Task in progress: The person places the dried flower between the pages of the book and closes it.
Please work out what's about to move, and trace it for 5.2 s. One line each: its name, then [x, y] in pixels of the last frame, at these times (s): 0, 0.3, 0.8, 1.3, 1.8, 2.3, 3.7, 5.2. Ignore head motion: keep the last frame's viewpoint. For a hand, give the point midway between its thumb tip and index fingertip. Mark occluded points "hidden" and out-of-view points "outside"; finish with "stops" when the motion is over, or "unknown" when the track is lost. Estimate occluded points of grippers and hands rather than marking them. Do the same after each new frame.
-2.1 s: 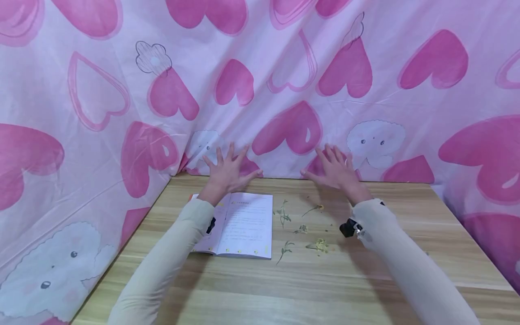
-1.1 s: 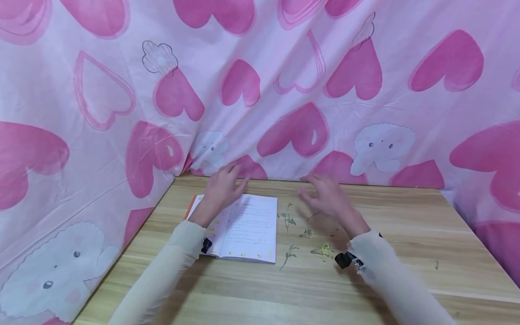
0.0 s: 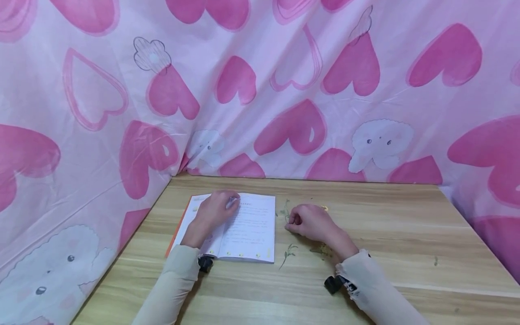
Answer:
dried green leafy sprig: [285, 215] [284, 214] [287, 215] [288, 215] [288, 215] [289, 215] [257, 207] [251, 207]
left hand: [238, 202] [240, 207] [241, 209] [242, 209] [242, 209] [242, 209] [246, 213] [245, 214]
right hand: [290, 229] [294, 224] [303, 225] [304, 223] [303, 227] [308, 229] [268, 223] [265, 213]

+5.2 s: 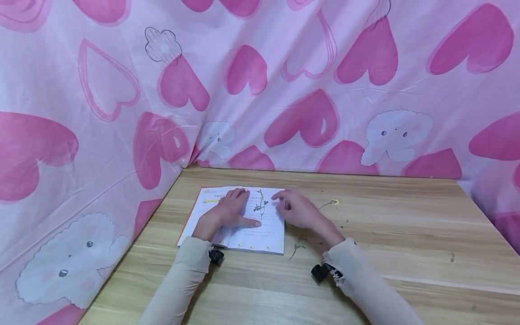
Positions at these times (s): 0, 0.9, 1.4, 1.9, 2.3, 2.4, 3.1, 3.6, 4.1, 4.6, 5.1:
left hand: [255, 207] [281, 229] [283, 227] [287, 222] [284, 222] [283, 220] [270, 207] [262, 199] [254, 193] [240, 184] [212, 180]

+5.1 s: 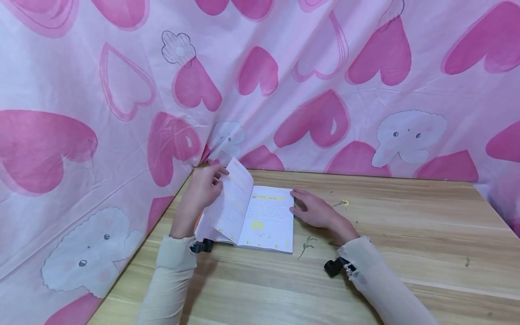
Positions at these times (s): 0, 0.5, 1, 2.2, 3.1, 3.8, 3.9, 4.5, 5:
dried yellow flower on thin stem: [344, 203] [344, 203] [344, 203] [344, 203] hidden [325, 200] [325, 200] [324, 201] [318, 199]
left hand: [223, 178] [220, 187] [215, 199] [265, 204] unknown

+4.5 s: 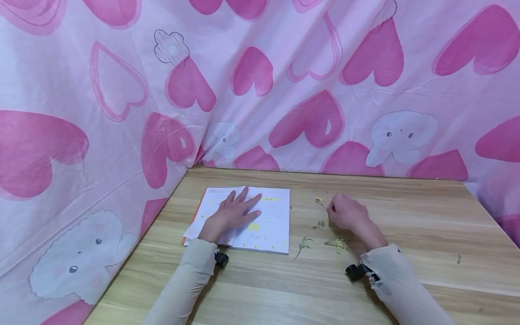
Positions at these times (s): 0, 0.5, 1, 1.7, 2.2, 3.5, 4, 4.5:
dried yellow flower on thin stem: [319, 201] [313, 199] [297, 195] [276, 198] [261, 199] stops
right hand: [336, 215] [326, 210] [308, 209] [285, 211] [271, 210] [285, 201] stops

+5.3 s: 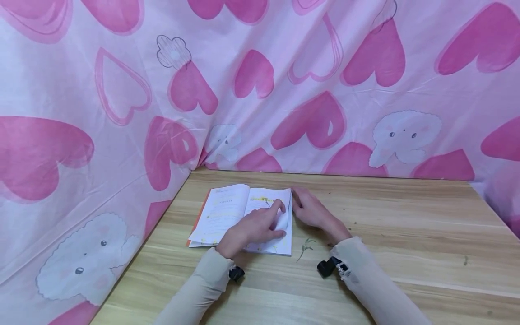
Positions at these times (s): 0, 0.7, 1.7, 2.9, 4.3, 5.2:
left hand: [286, 224] [281, 207] [265, 193] [224, 180] [213, 205] [259, 205]

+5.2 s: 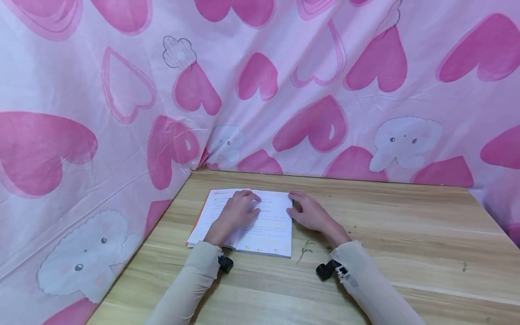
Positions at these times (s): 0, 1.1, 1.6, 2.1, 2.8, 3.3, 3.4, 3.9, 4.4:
small dried flower cluster: hidden hidden [320, 230] [319, 228] [318, 222] [313, 220] [313, 219] [302, 212] [283, 210]
right hand: [289, 203] [310, 222] [322, 232] [321, 228] [325, 231] [327, 229] [326, 228] [316, 221] [294, 219]

